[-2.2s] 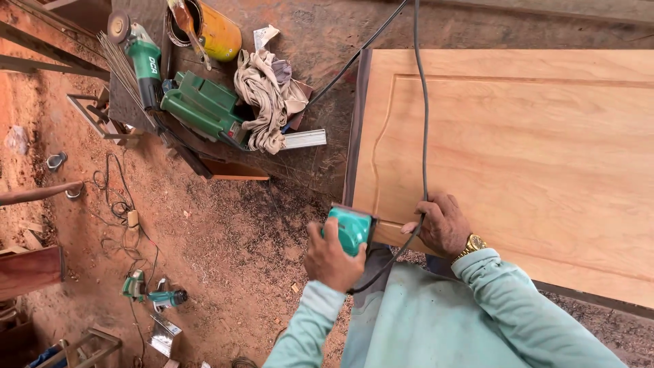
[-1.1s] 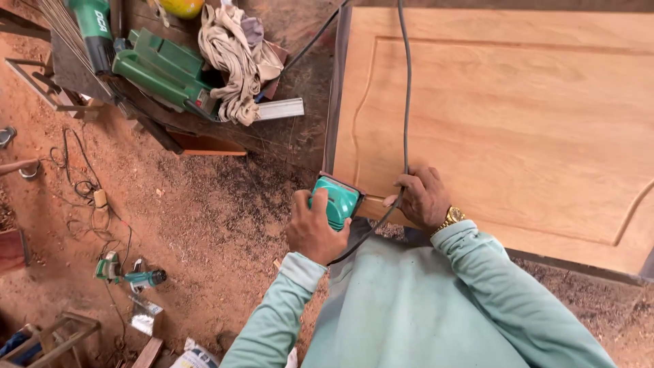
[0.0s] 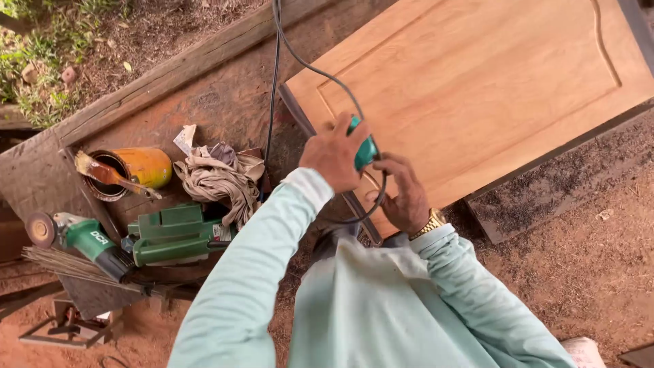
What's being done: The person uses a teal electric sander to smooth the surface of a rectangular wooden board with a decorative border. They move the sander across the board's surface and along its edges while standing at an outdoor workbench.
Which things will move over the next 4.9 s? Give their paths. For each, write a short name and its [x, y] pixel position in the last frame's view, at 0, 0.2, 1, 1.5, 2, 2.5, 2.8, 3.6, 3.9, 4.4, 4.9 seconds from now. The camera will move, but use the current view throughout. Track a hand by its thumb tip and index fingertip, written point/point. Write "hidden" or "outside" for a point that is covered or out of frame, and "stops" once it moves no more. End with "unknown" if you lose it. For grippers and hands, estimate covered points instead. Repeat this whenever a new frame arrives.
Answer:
teal electric sander: [362, 146] [371, 147] [326, 146] [331, 130] [347, 123] [360, 133] [350, 146] [351, 135] [346, 142] [351, 138] [357, 137]
black power cord: [332, 80] [365, 69] [313, 70] [188, 119] [228, 78] stops
left hand: [359, 168]/[367, 129] [369, 164]/[373, 124] [326, 165]/[316, 113] [161, 82]/[184, 88] [332, 118]/[320, 92] [384, 147]/[361, 93] [356, 181]/[365, 109] [362, 146]/[361, 117] [366, 147]/[362, 121] [375, 151]/[369, 113] [379, 149]/[374, 126]
right hand: [365, 194]/[380, 162] [368, 160]/[387, 131] [304, 172]/[318, 109] [321, 146]/[314, 115] [342, 122]/[347, 99] [352, 138]/[357, 112] [354, 142]/[353, 115] [322, 137]/[327, 110] [315, 143]/[320, 117] [326, 139]/[327, 117] [338, 138]/[336, 119]

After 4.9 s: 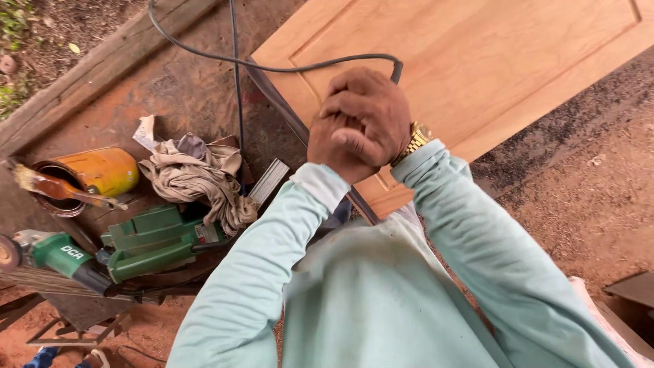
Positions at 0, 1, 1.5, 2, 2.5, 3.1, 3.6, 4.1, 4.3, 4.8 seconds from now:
teal electric sander: [356, 128] [388, 166] [380, 184] [393, 170] [377, 116] [360, 52] [346, 61] [346, 62] [368, 52] [352, 50]
left hand: [381, 136]/[374, 109] [417, 169]/[419, 135] [421, 198]/[422, 171] [452, 187]/[449, 180] [438, 125]/[439, 112] [441, 53]/[439, 32] [434, 40]/[434, 20] [436, 35]/[437, 13] [460, 25]/[464, 7] [443, 14]/outside
right hand: [332, 141]/[328, 113] [370, 181]/[366, 149] [367, 205]/[362, 166] [417, 193]/[407, 159] [385, 116]/[380, 94] [367, 32]/[363, 18] [345, 27]/[348, 19] [343, 28]/[347, 22] [372, 7]/[370, 6] [348, 12]/[351, 5]

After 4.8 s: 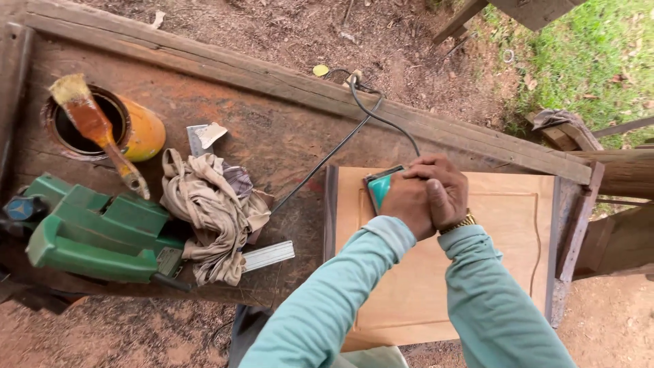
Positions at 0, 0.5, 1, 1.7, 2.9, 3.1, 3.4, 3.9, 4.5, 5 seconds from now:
teal electric sander: [384, 190] [382, 185] [415, 200] [376, 211] [386, 203] [405, 208] [421, 206] [356, 214] [436, 204] [486, 176]
black power cord: [374, 116] [374, 116] [374, 116] [387, 188] [356, 140] [346, 146] [240, 135] [258, 118] stops
left hand: [434, 207]/[436, 199] [419, 202]/[420, 194] [420, 217]/[417, 189] [390, 209]/[373, 186] [390, 165]/[363, 172] [337, 144]/[335, 150] [211, 56]/[191, 50] [338, 216]/[373, 176] [427, 219]/[438, 192] [435, 175]/[448, 150]
right hand: [428, 182]/[409, 173] [423, 175]/[403, 168] [416, 230]/[447, 212] [464, 172]/[462, 166] [378, 223]/[420, 183] [392, 231]/[428, 190] [410, 228]/[441, 185] [348, 229]/[371, 184] [452, 190]/[472, 177] [493, 158]/[493, 157]

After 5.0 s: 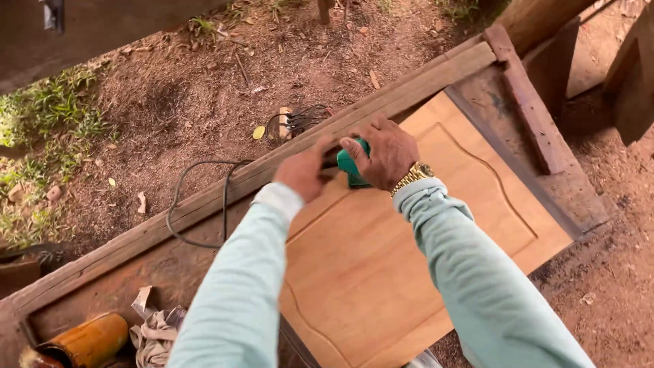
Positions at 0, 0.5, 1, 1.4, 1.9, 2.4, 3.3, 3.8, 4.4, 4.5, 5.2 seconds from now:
teal electric sander: [355, 162] [306, 210] [273, 251] [355, 199] [445, 126] [454, 117] [290, 225] [220, 282] [288, 257] [315, 242] [440, 153]
black power cord: [172, 220] [175, 258] [175, 210] stops
left hand: [330, 178]/[327, 143] [163, 262]/[153, 227] [276, 254]/[270, 224] [359, 175]/[353, 158] [456, 82]/[442, 87] [473, 69]/[451, 77] [292, 190]/[284, 188] [224, 257]/[226, 252] [291, 227]/[283, 225] [319, 210]/[308, 209] [459, 110]/[435, 115]
right hand: [343, 144]/[353, 134] [300, 191]/[307, 192] [270, 252]/[273, 239] [358, 168]/[355, 172] [455, 86]/[449, 87] [473, 69]/[465, 71] [295, 182]/[293, 184] [223, 256]/[220, 256] [296, 222]/[293, 224] [325, 205]/[322, 207] [464, 109]/[460, 108]

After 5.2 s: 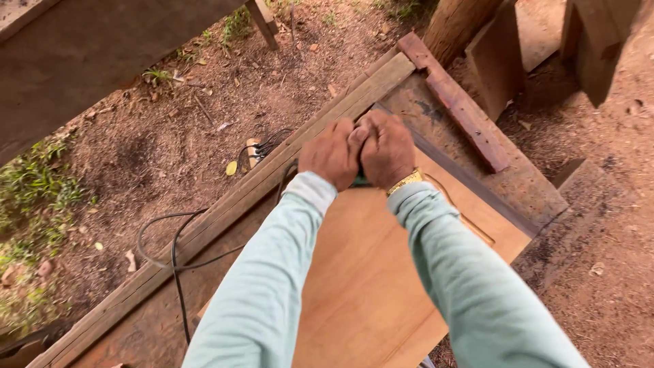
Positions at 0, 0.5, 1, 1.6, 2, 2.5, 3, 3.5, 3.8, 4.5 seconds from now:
teal electric sander: [360, 172] [376, 163] [321, 221] [223, 353] outside outside [273, 302] [322, 223] [349, 181] [349, 201]
left hand: [362, 129]/[349, 136] [382, 116]/[366, 125] [320, 180]/[311, 182] [213, 326]/[214, 312] outside/[192, 358] [210, 350]/[208, 339] [273, 273]/[265, 268] [320, 189]/[308, 191] [349, 142]/[335, 147] [350, 159]/[336, 162]
right hand: [367, 127]/[363, 126] [385, 109]/[381, 113] [322, 172]/[320, 176] [215, 312]/[213, 314] outside/[183, 367] [203, 346]/[203, 346] [271, 268]/[267, 270] [323, 181]/[319, 183] [353, 133]/[348, 136] [353, 148]/[348, 152]

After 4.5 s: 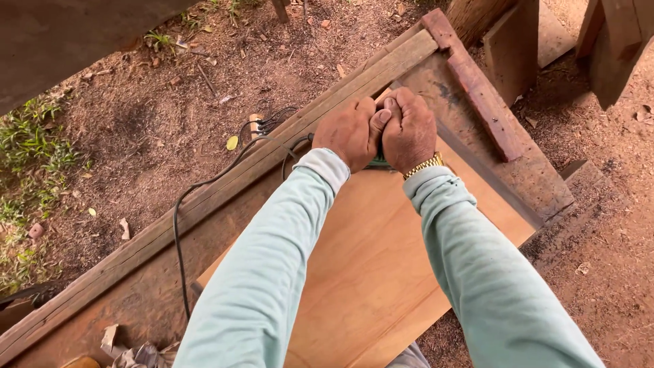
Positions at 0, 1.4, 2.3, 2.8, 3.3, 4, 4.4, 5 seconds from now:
teal electric sander: [378, 153] [197, 345] [304, 247] [388, 150] [395, 158] [300, 242] [195, 327] [170, 361]
left hand: [387, 112]/[369, 116] [215, 350]/[204, 300] [330, 253]/[331, 221] [401, 168]/[403, 137] [416, 168]/[421, 134] [332, 241]/[331, 212] [237, 322]/[229, 290] [209, 357]/[203, 325]
right hand: [391, 101]/[385, 105] [191, 329]/[197, 309] [274, 256]/[292, 221] [374, 136]/[386, 118] [378, 138]/[402, 123] [264, 240]/[297, 213] [144, 341]/[180, 303] outside/[156, 341]

